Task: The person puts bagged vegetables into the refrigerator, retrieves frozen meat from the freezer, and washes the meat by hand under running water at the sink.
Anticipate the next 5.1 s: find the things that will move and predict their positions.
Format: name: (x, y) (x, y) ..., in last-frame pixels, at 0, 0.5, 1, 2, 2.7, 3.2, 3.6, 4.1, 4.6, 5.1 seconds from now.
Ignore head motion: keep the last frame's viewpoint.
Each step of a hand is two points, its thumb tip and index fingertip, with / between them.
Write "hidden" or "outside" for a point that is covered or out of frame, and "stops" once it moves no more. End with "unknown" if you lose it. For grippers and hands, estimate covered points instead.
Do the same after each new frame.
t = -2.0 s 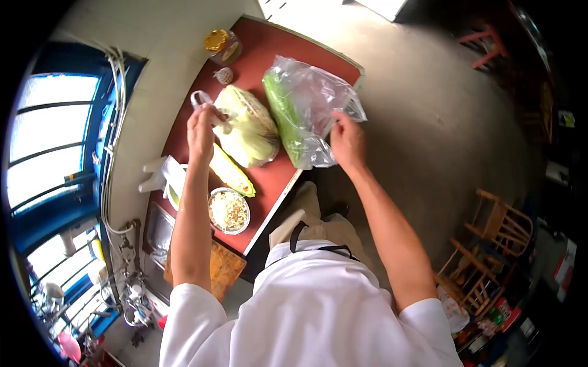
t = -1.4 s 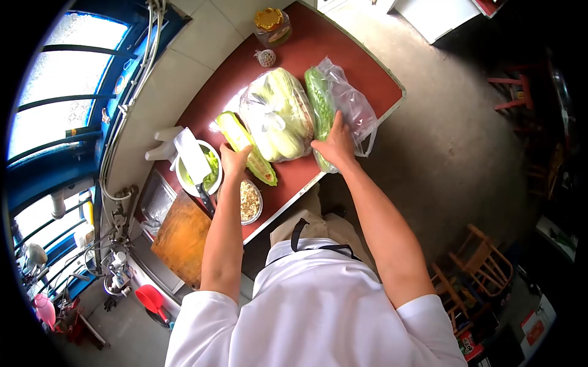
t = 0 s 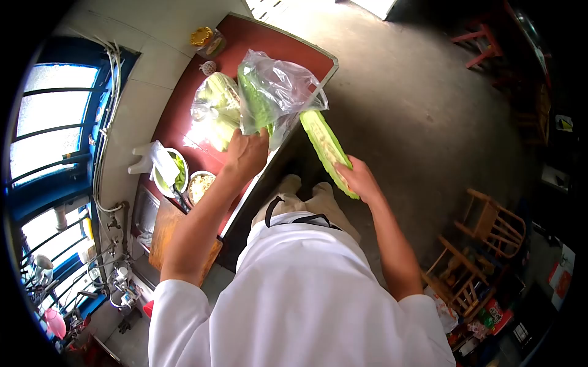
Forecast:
clear plastic bag of corn cobs: (216, 108) (216, 108) (216, 108) (216, 108) (246, 111) (378, 223) (424, 314) (423, 349) (415, 358) outside
clear plastic bag of green bitter melon: (274, 92) (266, 96) (258, 98) (254, 88) (349, 142) (415, 288) (397, 347) (407, 364) outside outside
halved bitter melon: (328, 151) (290, 107) (268, 96) hidden hidden hidden hidden hidden hidden hidden
left hand: (260, 150)/(263, 137) (266, 157)/(267, 136) (262, 164)/(265, 162) (242, 127)/(234, 120) (206, 104)/(203, 113) (388, 249)/(373, 260) (442, 333)/(437, 335) (426, 362)/(423, 364) outside outside
right hand: (335, 160)/(335, 160) (297, 110)/(294, 116) (293, 112)/(295, 109) (284, 122)/(278, 111) (362, 165)/(359, 147) (397, 295)/(400, 287) (396, 349)/(406, 343) (406, 366)/(411, 365) outside outside

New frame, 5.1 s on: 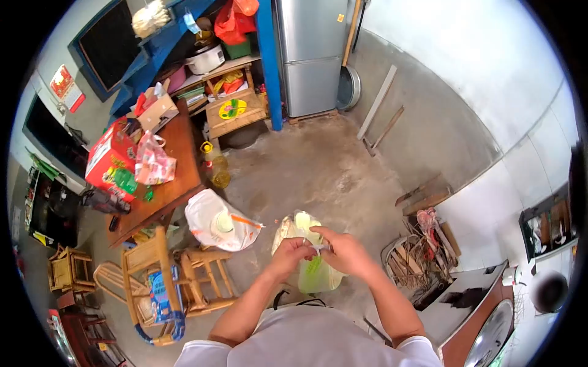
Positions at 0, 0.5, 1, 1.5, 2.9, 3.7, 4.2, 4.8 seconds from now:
clear plastic bag of corn cobs: (298, 229) (304, 109) (287, 63) (274, 64) (289, 42) (298, 20) (296, 20) (310, 17)
clear plastic bag of green bitter melon: (319, 272) (311, 156) (294, 99) (287, 90) (298, 68) (316, 53) (311, 38) (292, 18)
large silver refrigerator door: (314, 28) (314, 28) (314, 28) (314, 23) (371, 30) (362, 12) stops
left hand: (313, 250)/(315, 253) (298, 114)/(301, 116) (283, 66)/(284, 66) (270, 66)/(270, 66) (285, 42)/(286, 43) (303, 20)/(305, 20) (306, 22)/(308, 21) (302, 13)/(302, 12)
right hand: (328, 251)/(317, 229) (343, 117)/(341, 111) (303, 41)/(301, 37) (279, 27)/(279, 27) (347, 65)/(354, 68) (322, 45)/(312, 48) (319, 35)/(311, 37) (301, 14)/(298, 14)

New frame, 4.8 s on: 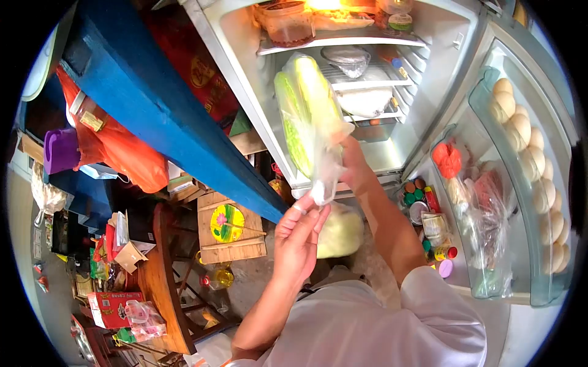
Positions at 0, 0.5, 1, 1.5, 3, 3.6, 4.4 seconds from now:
clear plastic bag of corn cobs: (338, 231) (305, 207) (285, 252) (251, 296) (215, 354) (246, 328) (277, 323)
clear plastic bag of green bitter melon: (310, 115) (291, 65) (288, 69) stops
plastic-wrapped bowl: (346, 61) (346, 61) (346, 59) (336, 59) (160, 298) stops
left hand: (313, 213)/(316, 191) (290, 220)/(297, 227) (263, 267)/(269, 273) (228, 304)/(234, 309) (223, 365)/outside (260, 350)/(258, 352) (283, 345)/(283, 353)
right hand: (330, 135)/(321, 128) (300, 53)/(289, 57) (369, 53)/(377, 56) (367, 68)/(368, 72) (164, 298)/(164, 295) (284, 327)/(288, 325) (438, 296)/(444, 290)

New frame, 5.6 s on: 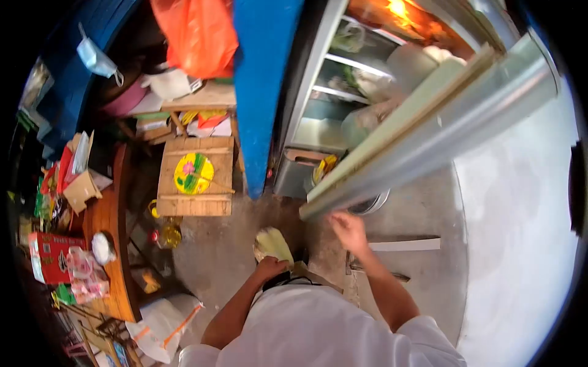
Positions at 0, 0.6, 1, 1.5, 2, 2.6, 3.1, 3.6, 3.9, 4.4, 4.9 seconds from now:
clear plastic bag of corn cobs: (273, 246) (256, 244) (271, 249) (287, 242) (289, 232) (295, 219) (295, 212) (301, 214) (306, 209) (311, 206) (325, 185)
large silver refrigerator door: (432, 128) (379, 103) (303, 145) stops
small silver freezer door: (301, 174) (301, 174) (332, 179) (335, 174) (359, 220) (370, 212) stops
translucent freezer drawer of vegetables: hidden hidden hidden hidden hidden (321, 173) (321, 173) (315, 182) (314, 187) stops
left hand: (287, 262)/(276, 268) (272, 256)/(267, 268) (278, 262)/(276, 272) (287, 255)/(285, 263) (297, 246)/(292, 251) (297, 230)/(292, 236) (295, 220)/(292, 226) (296, 218)/(292, 225) (300, 217)/(293, 223) (322, 204)/(315, 212) (338, 182)/(332, 180)
right hand: (332, 211)/(331, 207) (318, 133)/(315, 126) (306, 174)/(309, 159) (303, 178)/(311, 172) (363, 252)/(372, 249) (343, 204)/(347, 197) (327, 167)/(324, 167) (323, 175)/(321, 175) (321, 184)/(319, 183) (317, 213)/(304, 207) (338, 182)/(330, 177)

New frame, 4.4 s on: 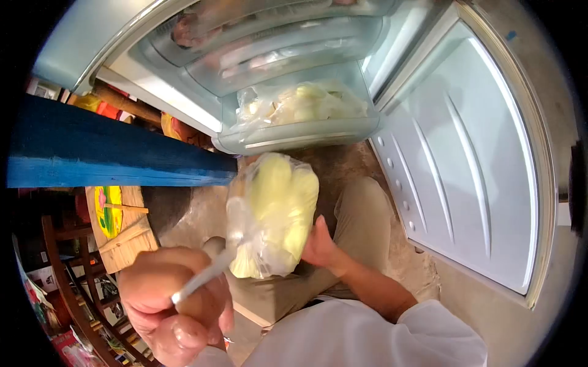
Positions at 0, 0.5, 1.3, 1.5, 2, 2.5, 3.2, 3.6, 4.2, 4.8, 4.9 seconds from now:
clear plastic bag of corn cobs: (273, 214) (307, 113) (321, 90) (320, 90) (325, 90) (321, 87) (321, 92) (321, 97) (321, 97) hidden hidden
translucent freezer drawer of vegetables: (296, 135) (296, 135) (296, 135) (296, 135) (296, 135) (296, 135) (296, 135) (296, 135) (279, 96) stops
left hand: (181, 340)/(206, 337) (329, 74)/(304, 80) (306, 91)/(288, 82) (317, 95)/(296, 90) (310, 109)/(300, 81) (316, 111)/(294, 81) (297, 97)/(295, 77) (255, 146)/(255, 158) (259, 108)/(260, 120) (236, 116)/(236, 114) (191, 125)/(180, 122)
right hand: (318, 208)/(277, 201) (341, 88)/(313, 86) (341, 72)/(331, 83) (330, 79)/(328, 86) (342, 88)/(340, 89) (329, 93)/(338, 78) (312, 111)/(317, 103) (334, 147)/(329, 149) (315, 94)/(315, 95) (313, 99)/(309, 100) (318, 95)/(309, 95)

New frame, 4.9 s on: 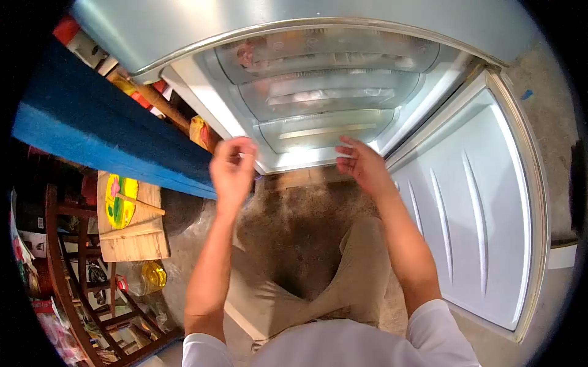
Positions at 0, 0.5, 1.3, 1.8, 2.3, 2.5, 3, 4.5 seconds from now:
translucent freezer drawer of meat: (326, 50) (326, 50) (326, 50) (320, 49) (330, 76) (343, 113) (369, 190) (358, 197)
small plastic bag of frozen meat: hidden hidden hidden hidden hidden (262, 48) (262, 48) (271, 87)
left hand: (242, 141)/(231, 136) (213, 70)/(196, 63) (215, 74)/(192, 68) (215, 77)/(195, 71) (171, 75)/(187, 66) (184, 66)/(196, 67) (190, 66)/(194, 72) (260, 102)/(251, 74)
right hand: (356, 138)/(346, 136) (387, 57)/(369, 53) (356, 85)/(346, 88) (373, 45)/(359, 44) (388, 69)/(376, 81) (409, 119)/(395, 118) (400, 195)/(396, 178) (396, 197)/(393, 183)

